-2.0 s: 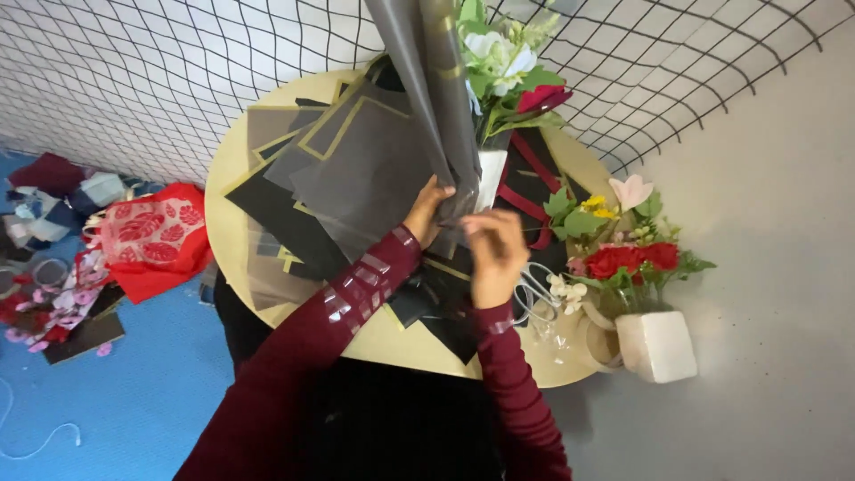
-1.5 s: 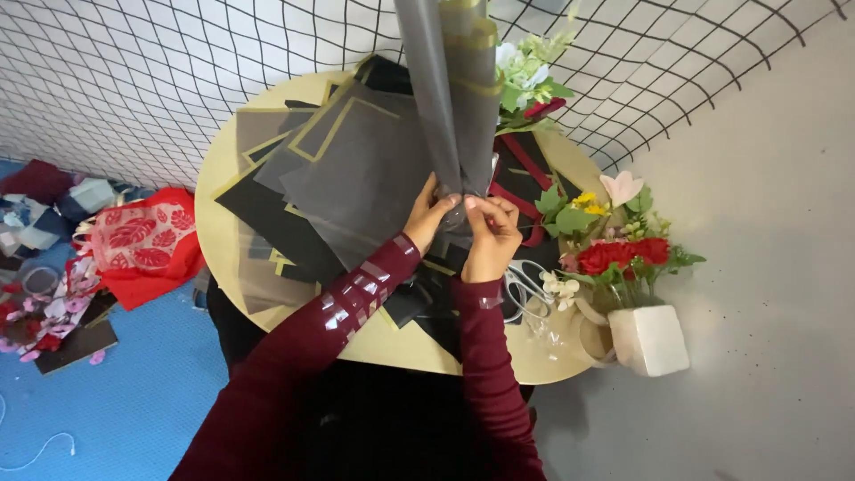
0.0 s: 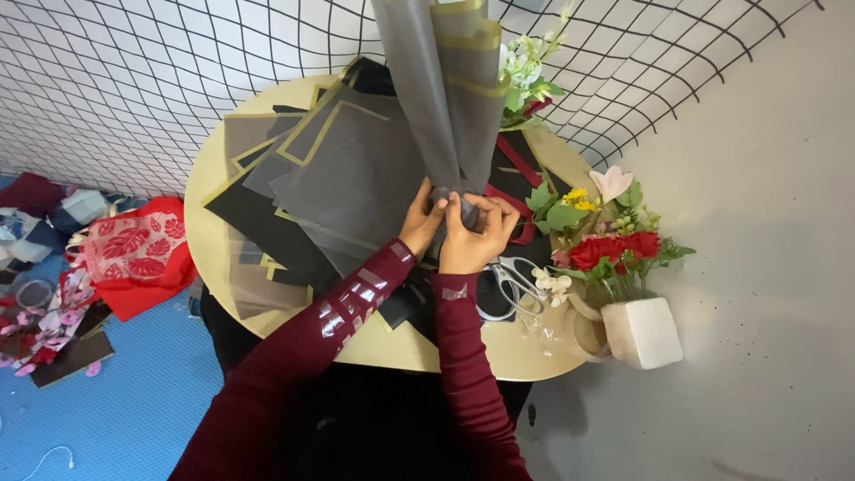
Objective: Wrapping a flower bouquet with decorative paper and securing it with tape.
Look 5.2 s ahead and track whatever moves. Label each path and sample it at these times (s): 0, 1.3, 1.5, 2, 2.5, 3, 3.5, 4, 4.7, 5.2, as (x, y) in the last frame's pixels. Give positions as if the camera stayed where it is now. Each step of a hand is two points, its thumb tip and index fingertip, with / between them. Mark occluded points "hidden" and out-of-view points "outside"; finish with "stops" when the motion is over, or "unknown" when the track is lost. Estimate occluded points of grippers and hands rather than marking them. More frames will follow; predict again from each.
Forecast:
flower bouquet in grey gold-edged paper: (457, 100) (461, 94) (458, 94) (451, 97) (445, 94) (485, 113) (479, 109) (473, 104) (466, 105) (465, 108)
clear tape strip: hidden hidden hidden hidden hidden (365, 270) (356, 283) (460, 226) (456, 215) (454, 213)
left hand: (450, 192)/(437, 159) (449, 192)/(435, 164) (447, 191)/(432, 160) (434, 181)/(431, 156) (430, 191)/(441, 169) (433, 216)/(432, 173) (452, 192)/(437, 162) (457, 194)/(436, 163) (453, 193)/(435, 165) (450, 191)/(435, 165)
right hand: (452, 194)/(467, 196) (451, 197)/(496, 180) (449, 195)/(501, 179) (447, 189)/(487, 173) (478, 190)/(511, 180) (377, 257)/(360, 249) (355, 279)/(353, 278) (462, 229)/(467, 227) (455, 218)/(465, 222) (448, 217)/(465, 225)

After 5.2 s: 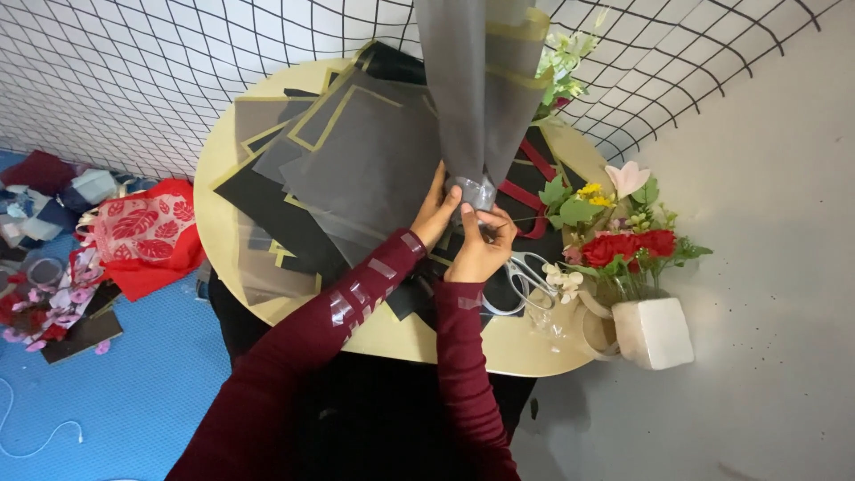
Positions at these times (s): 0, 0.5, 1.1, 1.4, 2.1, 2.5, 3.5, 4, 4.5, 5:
flower bouquet in grey gold-edged paper: (484, 94) (487, 93) (482, 94) (502, 109) (474, 125) (471, 122) (496, 114) (451, 90) (443, 100) (448, 100)
left hand: (465, 180)/(450, 152) (469, 186)/(451, 154) (454, 181)/(460, 157) (433, 194)/(441, 192) (393, 142)/(390, 137) (325, 97)/(339, 91) (277, 47)/(344, 12) (464, 181)/(423, 150) (438, 176)/(426, 157) (400, 218)/(388, 206)
right hand: (462, 205)/(478, 215) (468, 204)/(483, 216) (498, 202)/(516, 204) (482, 222)/(492, 185) (452, 229)/(466, 186) (456, 238)/(465, 206) (446, 211)/(489, 166) (436, 207)/(467, 178) (437, 208)/(449, 172) (378, 218)/(366, 216)

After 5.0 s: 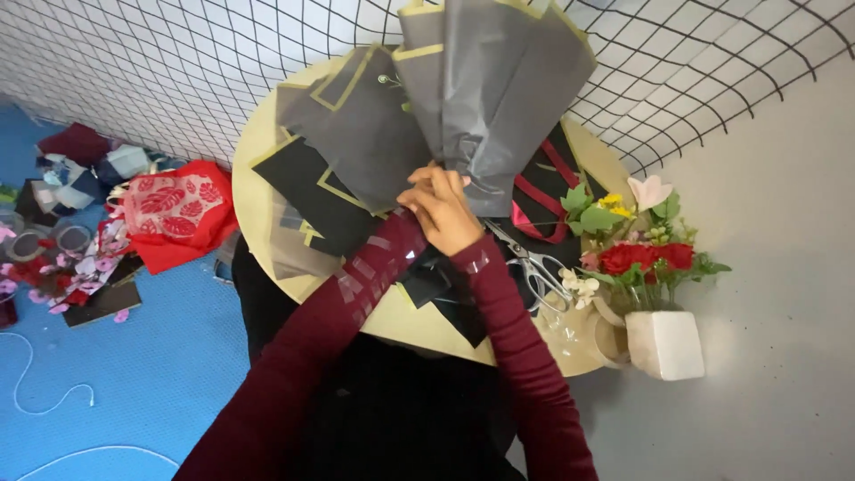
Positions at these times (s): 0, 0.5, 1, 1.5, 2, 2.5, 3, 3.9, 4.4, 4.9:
flower bouquet in grey gold-edged paper: (488, 100) (494, 108) (482, 98) (483, 99) (484, 96) (484, 98) (485, 92) (490, 92) (497, 104) (512, 108)
clear tape strip: hidden (381, 250) (456, 184) (467, 183) (467, 181) (467, 180) (466, 177) (468, 174) hidden hidden
clear tape strip: hidden hidden hidden hidden hidden hidden hidden hidden (359, 256) (519, 120)
left hand: (430, 211)/(419, 199) (474, 179)/(454, 160) (474, 182)/(463, 160) (471, 183)/(463, 159) (471, 189)/(464, 164) (473, 188)/(465, 162) (464, 182)/(461, 153) (467, 176)/(462, 155) (475, 176)/(469, 158) (470, 190)/(471, 156)
right hand: (412, 208)/(401, 205) (376, 245)/(375, 239) (457, 185)/(460, 182) (472, 181)/(476, 176) (474, 179)/(480, 175) (471, 179)/(479, 177) (469, 179)/(481, 176) (469, 178)/(482, 178) (362, 252)/(358, 250) (525, 121)/(529, 115)

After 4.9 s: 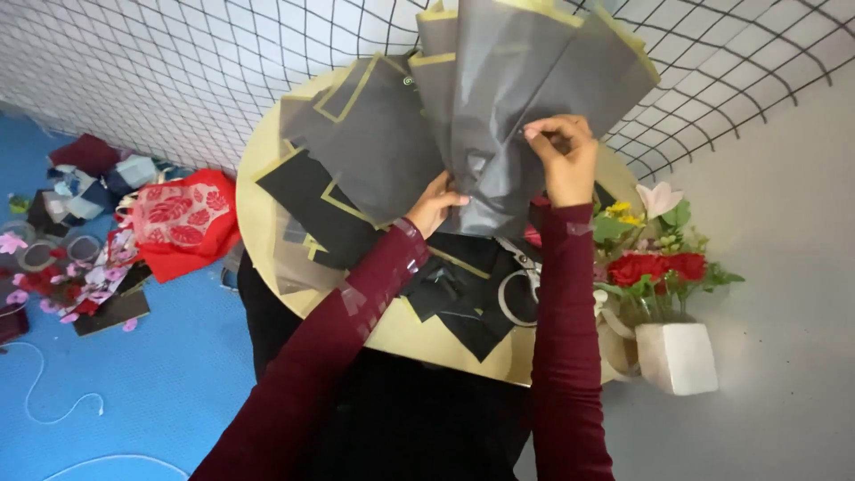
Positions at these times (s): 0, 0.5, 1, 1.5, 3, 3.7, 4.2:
flower bouquet in grey gold-edged paper: (514, 118) (524, 112) (519, 109) (522, 112) (581, 117) (520, 141) (524, 142)
clear tape strip: (521, 131) (524, 123) (521, 123) (538, 109) hidden hidden hidden
left hand: (473, 201)/(474, 166) (470, 204)/(475, 166) (470, 203)/(475, 162) (465, 209)/(471, 168) (477, 217)/(506, 185) (408, 99)/(415, 94) (408, 76)/(432, 67)
right hand: (527, 131)/(531, 126) (523, 127)/(534, 120) (511, 132)/(533, 120) (521, 116)/(557, 98) (499, 189)/(529, 172) (509, 211)/(558, 134) (523, 188)/(544, 148)

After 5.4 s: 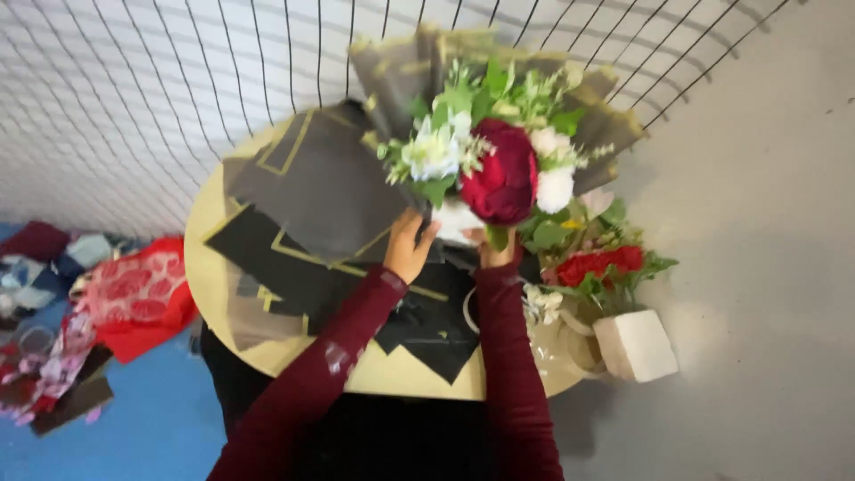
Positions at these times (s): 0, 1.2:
flower bouquet in grey gold-edged paper: (488, 150) (537, 104)
left hand: (440, 220)/(437, 195) (449, 241)/(460, 230)
right hand: (470, 231)/(486, 211) (515, 185)/(540, 166)

